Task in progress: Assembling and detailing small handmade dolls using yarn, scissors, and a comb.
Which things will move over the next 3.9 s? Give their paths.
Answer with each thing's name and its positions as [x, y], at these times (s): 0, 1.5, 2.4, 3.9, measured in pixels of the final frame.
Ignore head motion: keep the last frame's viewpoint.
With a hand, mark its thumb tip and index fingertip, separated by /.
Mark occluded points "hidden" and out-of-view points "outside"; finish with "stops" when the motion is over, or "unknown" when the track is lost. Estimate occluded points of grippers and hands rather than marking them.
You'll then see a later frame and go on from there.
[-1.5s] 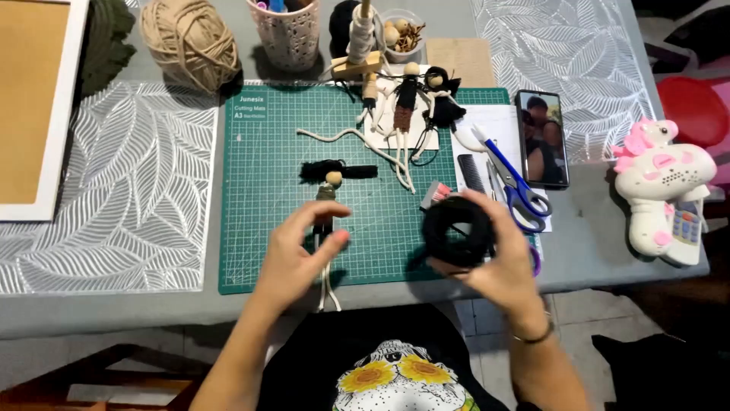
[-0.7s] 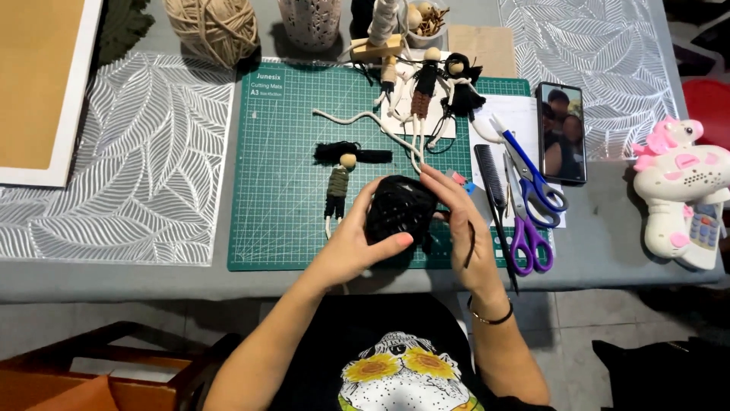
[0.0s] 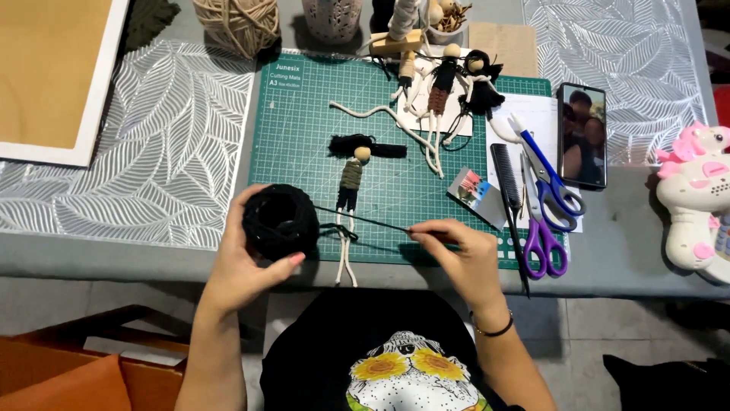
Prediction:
black yarn ball: [279, 221] [251, 203] stops
left hand: [301, 260]/[266, 190] [372, 174]/[370, 167] [356, 160]/[355, 159] [352, 160]/[350, 168]
right hand: [416, 234]/[414, 227] [386, 159]/[389, 156] [368, 149]/[372, 141] [379, 157]/[364, 148]

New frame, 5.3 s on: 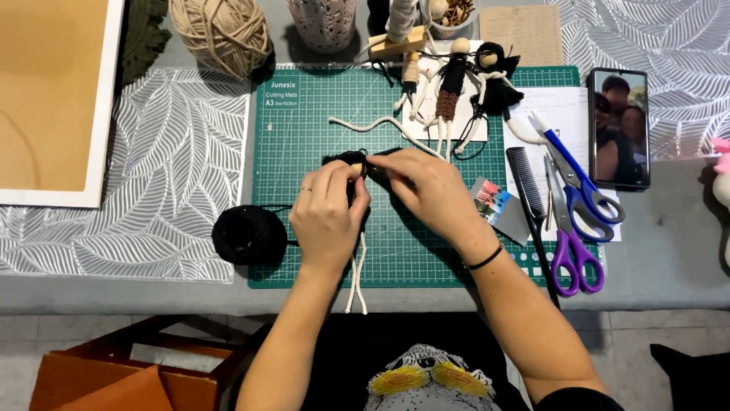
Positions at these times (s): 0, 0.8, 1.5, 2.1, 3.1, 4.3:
purple-handled scissors: [567, 235] [567, 235] [567, 235] [574, 241] [439, 314] [437, 304]
left hand: [356, 178]/[356, 181] [425, 236]/[424, 234] [432, 249]/[429, 245] [431, 246]/[426, 243] [433, 269]/[429, 266] [434, 263]/[428, 261]
right hand: [391, 176]/[370, 161] [491, 243]/[490, 218] [471, 247]/[482, 226] [582, 282]/[594, 248] [422, 369]/[425, 335] [408, 335]/[427, 324]

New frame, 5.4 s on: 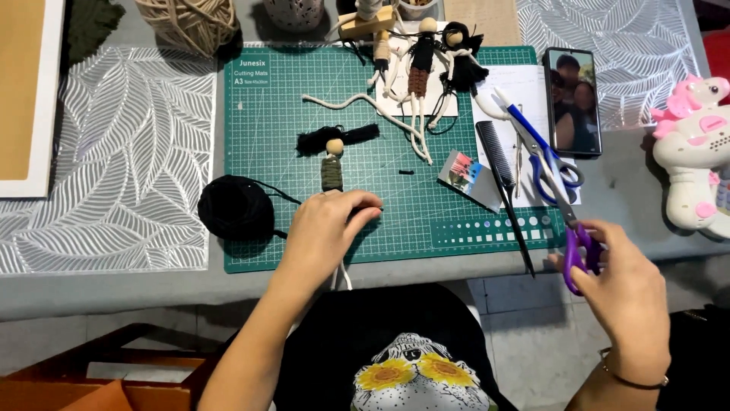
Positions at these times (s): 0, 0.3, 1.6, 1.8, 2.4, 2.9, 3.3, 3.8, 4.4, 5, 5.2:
purple-handled scissors: [570, 223] [548, 218] stops
short black yarn snippet: [406, 172] [406, 172] [407, 196] [407, 200] [406, 209] [404, 210] [403, 212] [404, 211] [406, 210] [402, 205] [402, 205]
left hand: [377, 212]/[378, 207] [363, 205]/[368, 190] [398, 200]/[398, 194] [396, 202]/[396, 199] [391, 203]/[391, 208] [391, 203]/[389, 210] [394, 205]/[390, 210] [396, 204]/[393, 207] stops
right hand: [553, 261]/[580, 226] [566, 255]/[573, 224] [414, 197]/[413, 194] [416, 200]/[416, 197] [421, 203]/[420, 202] [414, 214]/[413, 207] [412, 212]/[412, 210] [414, 211]/[413, 210] [416, 212]/[417, 202] [568, 266]/[572, 236] [571, 264]/[579, 228]

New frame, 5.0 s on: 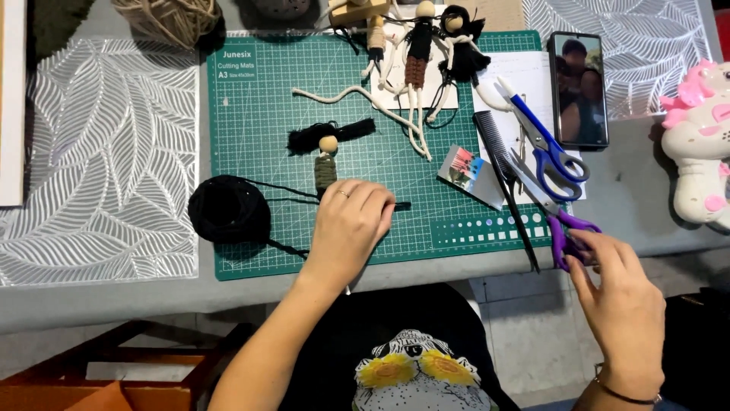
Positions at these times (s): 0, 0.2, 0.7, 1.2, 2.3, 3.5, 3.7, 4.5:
purple-handled scissors: [557, 216] [558, 215] [556, 215] [428, 303] [409, 269] [411, 275] [479, 268] [548, 207]
left hand: [389, 203]/[389, 202] [390, 204]/[388, 202] [391, 204]/[387, 203] [392, 207]/[384, 209] [395, 224]/[391, 224] [390, 223]/[385, 226] [355, 213]/[351, 214] [381, 194]/[364, 183]
right hand: [572, 263]/[577, 233] [575, 261]/[584, 224] [567, 248]/[581, 214] [414, 335]/[425, 335] [387, 299]/[402, 300] [389, 296]/[408, 310] [454, 290]/[467, 296] [416, 219]/[409, 204]

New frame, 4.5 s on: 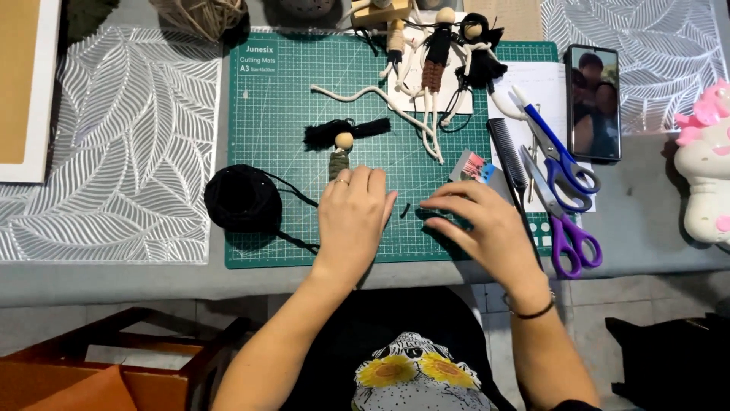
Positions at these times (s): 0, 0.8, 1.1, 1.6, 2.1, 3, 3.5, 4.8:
short black yarn snippet: [390, 186] [390, 186] [400, 193] [401, 197] [401, 200] [395, 190] [398, 195] [396, 196]
left hand: [394, 194]/[378, 183] [387, 190]/[386, 189] [393, 198]/[393, 197] [396, 207]/[393, 195] [388, 201]/[385, 190] [388, 194]/[391, 168] [393, 189]/[389, 192] [389, 193]/[386, 194]
right hand: [427, 221]/[421, 205] [411, 206]/[412, 194] [406, 202]/[405, 190] [415, 204]/[410, 193] [412, 206]/[411, 189] [402, 188]/[400, 184] [408, 187]/[408, 185] [403, 200]/[400, 194]

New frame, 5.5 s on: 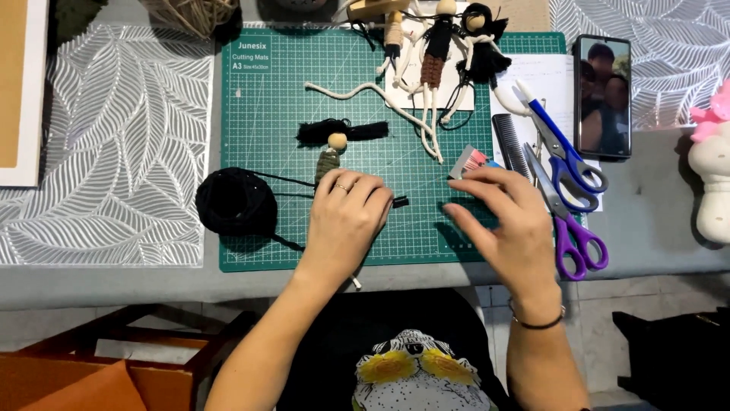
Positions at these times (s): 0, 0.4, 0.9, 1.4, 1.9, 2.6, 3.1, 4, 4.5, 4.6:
black yarn ball: [235, 202] [235, 202] [235, 202] [235, 202] [235, 202] [235, 202] [235, 202] [173, 140] [157, 143] [157, 143]
purple-handled scissors: [565, 219] [569, 223] [584, 235] [412, 285] [411, 269] [412, 263] [410, 263] [597, 222] [585, 219] [585, 219]
short black yarn snippet: hidden hidden hidden hidden hidden hidden [397, 172] [397, 172] [383, 157] [384, 162]
left hand: [389, 191]/[385, 196] [389, 194]/[387, 196] [391, 200]/[386, 201] [398, 214]/[393, 213] [398, 217]/[396, 215] [400, 211]/[397, 212] [399, 211]/[396, 211] [207, 154]/[177, 105] [298, 200]/[302, 189] [319, 214]/[323, 204]
right hand: [448, 204]/[452, 183] [577, 263]/[586, 241] [581, 277]/[600, 228] [399, 325]/[403, 305] [393, 310]/[400, 290] [386, 292]/[405, 290] [386, 289]/[405, 295] [599, 259]/[613, 231] [413, 164]/[414, 154] [413, 163]/[417, 158]

